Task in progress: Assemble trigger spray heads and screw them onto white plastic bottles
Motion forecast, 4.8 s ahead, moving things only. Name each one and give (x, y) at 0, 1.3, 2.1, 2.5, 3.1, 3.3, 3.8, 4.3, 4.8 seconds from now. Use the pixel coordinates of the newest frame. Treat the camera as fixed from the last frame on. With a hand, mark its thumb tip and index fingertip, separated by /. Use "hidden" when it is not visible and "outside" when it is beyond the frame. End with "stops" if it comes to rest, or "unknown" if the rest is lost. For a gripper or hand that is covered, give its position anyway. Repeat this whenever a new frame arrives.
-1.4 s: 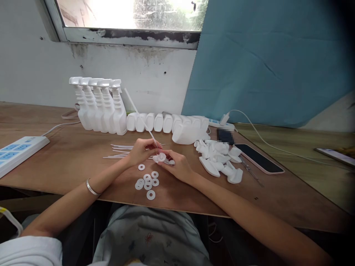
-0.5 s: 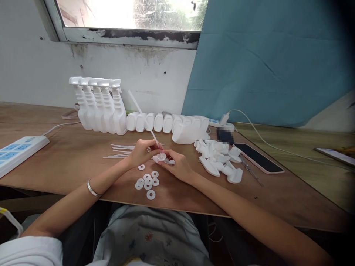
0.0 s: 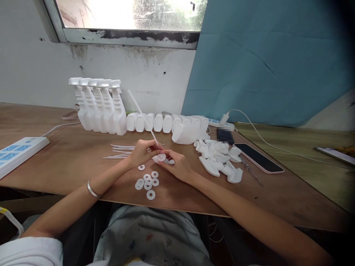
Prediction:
white trigger spray head: (162, 159) (162, 159) (167, 151) (178, 144) (190, 138) (193, 139) (192, 138) (192, 139) (186, 138)
thin white dip tube: (144, 120) (158, 118) (151, 114) (158, 106) (154, 132) (158, 128) (157, 128) (156, 128) (153, 134)
white plastic bottle: (131, 122) (131, 122) (130, 121) (119, 125) (86, 128) (86, 129) (93, 128) (91, 128) (102, 129)
left hand: (164, 152)/(160, 152) (163, 153)/(161, 153) (130, 129)/(135, 115) (121, 140)/(114, 115) (54, 124)/(67, 123) (52, 126)/(66, 124) (62, 125)/(73, 124) (62, 125)/(73, 124) (76, 124)/(85, 124)
right hand: (160, 162)/(160, 154) (160, 161)/(161, 153) (167, 154)/(173, 143) (175, 147)/(179, 137) (190, 139)/(195, 136) (192, 139)/(198, 137) (191, 139)/(196, 137) (191, 139)/(196, 138) (186, 140)/(190, 137)

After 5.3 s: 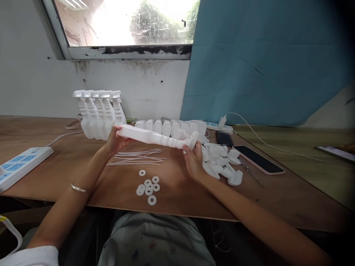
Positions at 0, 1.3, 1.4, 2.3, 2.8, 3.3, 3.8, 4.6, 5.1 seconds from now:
white trigger spray head: (190, 142) (185, 147) (184, 146) (175, 154) (173, 158) (118, 91) (121, 98) (128, 95) (128, 95)
white plastic bottle: (145, 136) (142, 144) (140, 145) (138, 136) (127, 154) (114, 134) (125, 132) (131, 124) (131, 124)
white trigger spray head: hidden hidden hidden hidden hidden hidden hidden (199, 150) (206, 147)
left hand: (122, 126)/(132, 126) (131, 134)/(132, 131) (133, 141)/(133, 130) (122, 134)/(123, 132) (160, 154)/(174, 145) (129, 110)/(123, 101) (131, 111)/(125, 103) (136, 128)/(133, 114) (148, 135)/(149, 132)
right hand: (185, 145)/(188, 141) (177, 149)/(177, 146) (178, 148)/(177, 146) (177, 144)/(165, 152) (176, 148)/(164, 158) (180, 147)/(167, 159) (176, 148)/(167, 160) (171, 153)/(167, 161) (197, 151)/(199, 147)

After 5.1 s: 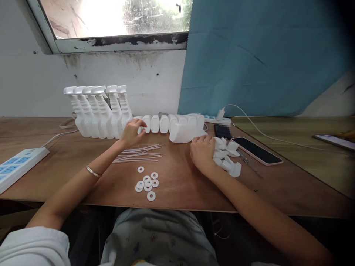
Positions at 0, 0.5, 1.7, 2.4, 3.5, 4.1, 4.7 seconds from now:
white trigger spray head: (204, 140) (199, 144) (154, 162) (157, 161) (153, 161) (152, 163) (151, 164)
white ring gasket: (140, 169) (141, 169) (152, 156) hidden hidden hidden hidden
thin white dip tube: hidden hidden hidden hidden hidden (134, 141) (143, 139)
left hand: (145, 132)/(146, 128) (142, 175)/(147, 167) (161, 158)/(159, 155) (159, 168)/(157, 164) (141, 157)/(136, 154) (130, 148)/(127, 149) (143, 135)/(142, 135)
right hand: (195, 146)/(197, 141) (195, 147)/(193, 148) (158, 166)/(160, 159) (160, 167)/(159, 164) (160, 164)/(160, 156) (159, 167)/(157, 157) (158, 168)/(155, 157)

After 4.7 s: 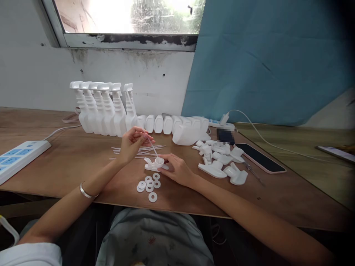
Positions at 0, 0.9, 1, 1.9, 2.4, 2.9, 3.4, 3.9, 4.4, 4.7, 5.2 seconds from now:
white plastic bottle: (141, 123) (141, 123) (141, 123) (141, 123) (141, 123) (141, 123) (141, 123) (143, 127) (122, 127) (101, 107) (106, 120)
white trigger spray head: (155, 165) (155, 164) (156, 165) (156, 167) (155, 164) (156, 164) (156, 163) (161, 156) (181, 146) (195, 141) (197, 141)
thin white dip tube: (148, 138) (150, 119) (161, 120) (164, 122) (161, 123) (161, 123) (161, 124) (145, 121) (160, 105) (170, 118) (163, 123)
left hand: (149, 135)/(147, 134) (158, 145)/(156, 140) (163, 152)/(160, 147) (164, 162)/(158, 159) (135, 124)/(127, 122) (133, 128)/(124, 129) (139, 130)/(133, 119) (138, 135)/(139, 118) (123, 137)/(104, 112) (73, 109)/(84, 110) (82, 119)/(93, 121)
right hand: (160, 169)/(159, 157) (160, 169)/(159, 158) (159, 170)/(159, 158) (159, 168)/(159, 158) (159, 168)/(159, 158) (159, 168)/(159, 158) (158, 171)/(159, 156) (163, 161)/(165, 153) (183, 144)/(183, 142) (194, 137)/(194, 136) (198, 135)/(194, 136)

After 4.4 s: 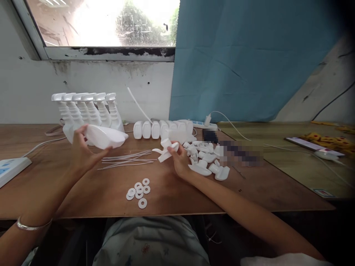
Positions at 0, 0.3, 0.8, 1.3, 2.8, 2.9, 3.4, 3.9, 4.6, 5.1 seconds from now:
white plastic bottle: (104, 137) (85, 119) (92, 131) (108, 135) (131, 142) (130, 142) (129, 143) (132, 141) (128, 145) (125, 141)
white trigger spray head: (166, 149) (179, 144) (181, 143) (174, 144) (169, 155) (170, 154) (167, 157) (170, 156) (163, 169) (161, 156)
thin white dip tube: (143, 112) (155, 124) (149, 129) (149, 140) hidden hidden hidden hidden hidden hidden
left hand: (109, 146)/(87, 123) (54, 122)/(67, 122) (65, 131)/(78, 133) (84, 129)/(93, 131) (106, 134)/(115, 133) (106, 134)/(115, 133) (104, 136)/(113, 132) (115, 142)/(113, 129) (116, 139)/(115, 130) (109, 135)/(111, 132)
right hand: (168, 147)/(168, 145) (177, 140)/(178, 139) (181, 138)/(178, 139) (172, 142)/(172, 142) (160, 156)/(165, 147) (161, 155)/(166, 146) (159, 155)/(164, 148) (164, 149)/(165, 149) (155, 162)/(159, 165) (162, 161)/(158, 143)

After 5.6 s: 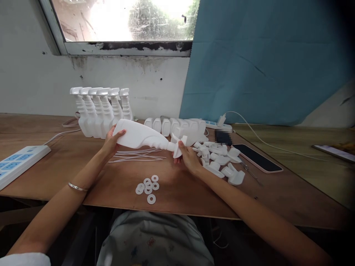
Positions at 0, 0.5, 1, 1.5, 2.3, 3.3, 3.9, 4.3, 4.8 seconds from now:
white plastic bottle: (140, 136) (124, 149) (130, 136) (135, 129) (137, 127) (138, 122) stops
white trigger spray head: (179, 147) (172, 155) (144, 100) (130, 93) (135, 95) stops
white trigger spray head: (214, 168) (214, 168) (214, 168) (214, 168) (214, 168) (214, 168) (216, 168) (203, 155) (165, 161)
white ring gasket: (155, 179) (155, 179) (155, 179) (155, 179) (155, 179) (155, 179) (155, 179) (157, 177) (156, 165)
left hand: (126, 131)/(124, 123) (159, 152)/(169, 142) (147, 116)/(144, 110) (137, 103)/(135, 103) (140, 136)/(135, 117) (144, 133)/(139, 118) (154, 182)/(158, 175) (154, 182)/(161, 176) (158, 167)/(157, 164)
right hand: (181, 142)/(172, 156) (172, 150)/(168, 165) (175, 149)/(167, 161) (171, 151)/(165, 163) (166, 155)/(164, 166) (166, 155)/(164, 167) (197, 166)/(195, 163) (193, 168)/(190, 169) (167, 171)/(164, 171)

